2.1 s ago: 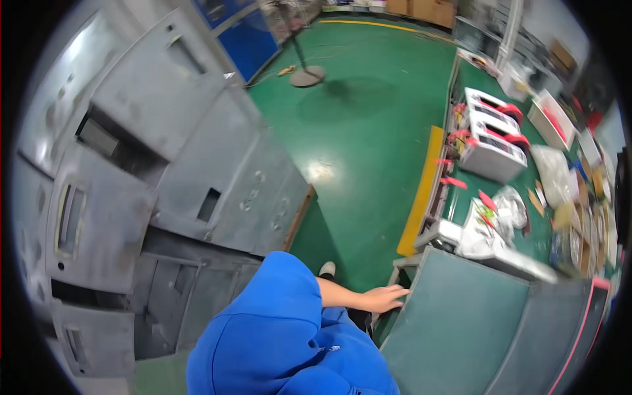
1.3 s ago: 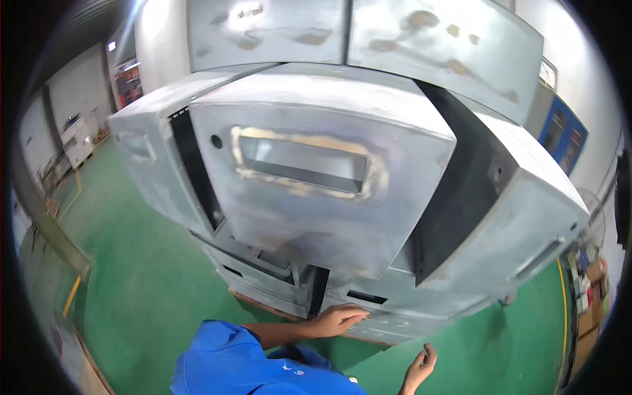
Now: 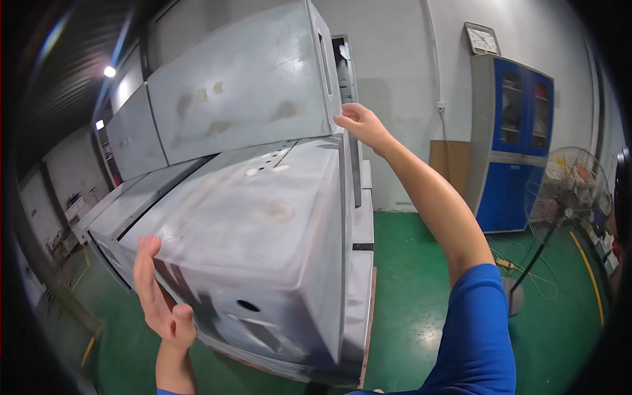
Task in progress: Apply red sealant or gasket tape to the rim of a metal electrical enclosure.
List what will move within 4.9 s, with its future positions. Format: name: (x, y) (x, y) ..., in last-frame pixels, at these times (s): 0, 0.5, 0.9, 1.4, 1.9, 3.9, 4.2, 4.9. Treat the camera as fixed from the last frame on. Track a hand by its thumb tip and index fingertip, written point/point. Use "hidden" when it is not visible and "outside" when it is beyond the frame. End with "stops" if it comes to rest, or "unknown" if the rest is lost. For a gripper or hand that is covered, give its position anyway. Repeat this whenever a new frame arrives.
gray metal enclosure: (247, 89) (246, 91) (250, 87) (237, 81) (225, 96) (297, 167) hidden hidden
left hand: (185, 308)/(148, 250) (221, 292)/(200, 240) (234, 272)/(196, 218) (212, 287)/(150, 210) (109, 186)/(100, 164) (101, 74)/(137, 61) unknown
right hand: (336, 117)/(343, 108) (305, 91)/(318, 89) (264, 103)/(291, 109) (172, 140)/(218, 115) (119, 83)/(190, 43) unknown

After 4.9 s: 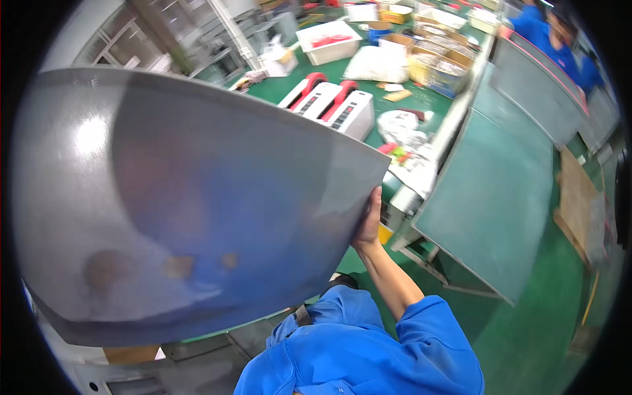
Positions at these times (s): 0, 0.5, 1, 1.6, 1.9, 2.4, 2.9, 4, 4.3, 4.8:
gray metal enclosure: (193, 207) (368, 264) (507, 247) (513, 234) (519, 219) (533, 223) (534, 211) (515, 196) (525, 197) (528, 204)
right hand: (382, 188)/(350, 175) (518, 301)/(502, 282) (584, 313)/(576, 298) (588, 273)/(579, 268) (593, 242)/(592, 254) (545, 283)/(553, 269) (586, 217)/(587, 205) (557, 151)/(563, 152) (561, 156)/(568, 142) (432, 242)/(435, 225)

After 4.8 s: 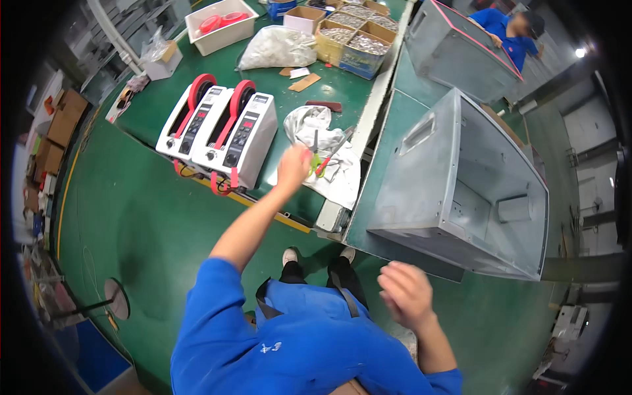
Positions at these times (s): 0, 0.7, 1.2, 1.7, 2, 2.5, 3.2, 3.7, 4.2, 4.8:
white cloth rag: (324, 150) (332, 94) (378, 56) (452, 101) (491, 129) (537, 222) (444, 207) (508, 255) hidden hidden
green-handled scissors: (316, 158) (306, 149) stops
left hand: (306, 160)/(301, 151) (313, 108)/(321, 89) (339, 88)/(333, 52) (459, 231)/(480, 219) (449, 226)/(465, 214) (443, 226)/(453, 213) (402, 237)/(417, 199) (251, 234)/(256, 227) (228, 270)/(226, 264) (262, 298)/(264, 298)
right hand: (384, 292)/(385, 279) (303, 166)/(313, 148) (363, 114)/(389, 90) (451, 99)/(460, 94) (508, 140)/(511, 138) (542, 234)/(541, 235) (413, 228)/(443, 214) (507, 249)/(515, 247) (339, 75)/(353, 68) (306, 61)/(309, 53)

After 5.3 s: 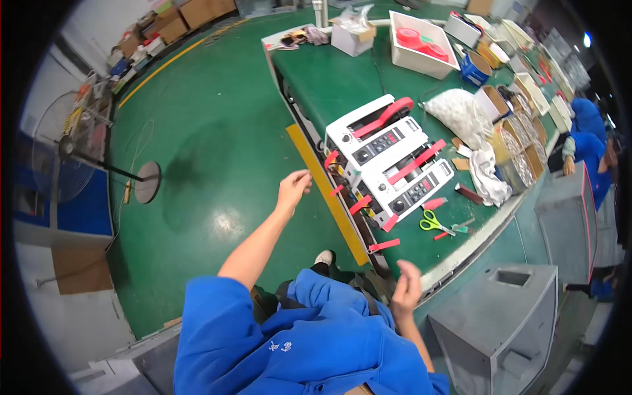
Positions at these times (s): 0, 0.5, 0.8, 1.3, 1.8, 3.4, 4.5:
long red tape strip: (331, 159) (316, 183) (335, 298) outside outside outside (489, 392)
left hand: (308, 179)/(308, 173) (302, 190)/(298, 191) (314, 294)/(312, 291) (367, 355)/(371, 353) (471, 329)/(472, 326) (502, 323)/(499, 324) (497, 314)/(495, 314)
right hand: (405, 274)/(403, 265) (382, 300)/(381, 294) (336, 301)/(343, 287) outside outside outside outside

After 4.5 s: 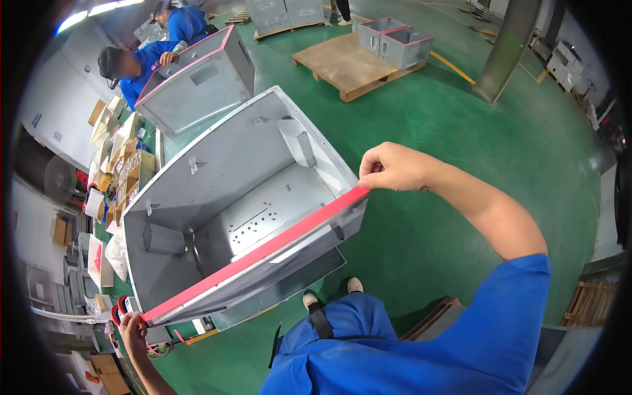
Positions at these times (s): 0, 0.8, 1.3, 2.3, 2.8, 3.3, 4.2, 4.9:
long red tape strip: (255, 257) (252, 258) (252, 258) (255, 260) (248, 264) (241, 269) (235, 272) (221, 282)
left hand: (135, 315)/(134, 319) (135, 317)/(133, 321) (134, 317)/(133, 322) (136, 318)/(134, 321) (137, 317)/(137, 320) (143, 320)/(140, 324) stops
right hand: (362, 185)/(368, 183) (360, 188)/(364, 187) (360, 189)/(364, 186) (362, 186)/(364, 179) (362, 181)/(364, 172) (362, 179)/(365, 173) (341, 208)/(338, 178) (303, 257)/(277, 234)

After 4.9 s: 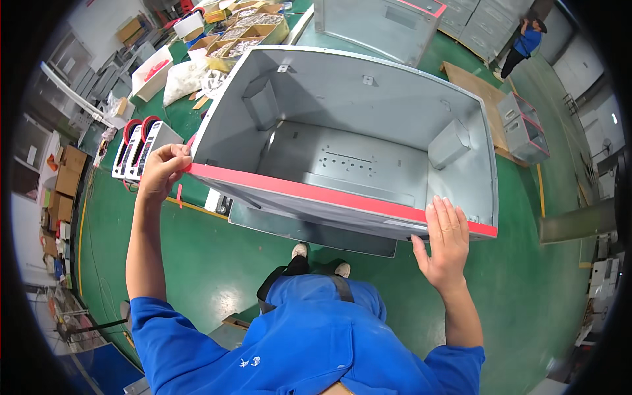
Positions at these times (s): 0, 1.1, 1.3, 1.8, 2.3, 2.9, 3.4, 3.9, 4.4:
long red tape strip: (338, 198) (320, 192) (309, 190) (302, 189) (298, 184) (289, 185) (290, 183) (286, 184) (289, 188)
left hand: (187, 160)/(180, 161) (194, 162)/(186, 159) (194, 161)/(187, 159) (198, 162)/(189, 162) (199, 161)/(191, 162) (199, 160)/(192, 161) (200, 159)/(195, 161) (192, 158)/(185, 161) (229, 244)/(225, 246)
right hand: (419, 237)/(431, 207) (354, 223)/(355, 185) (355, 220)/(355, 186) (354, 221)/(357, 185) (298, 217)/(285, 176) (299, 214)/(285, 176) unknown

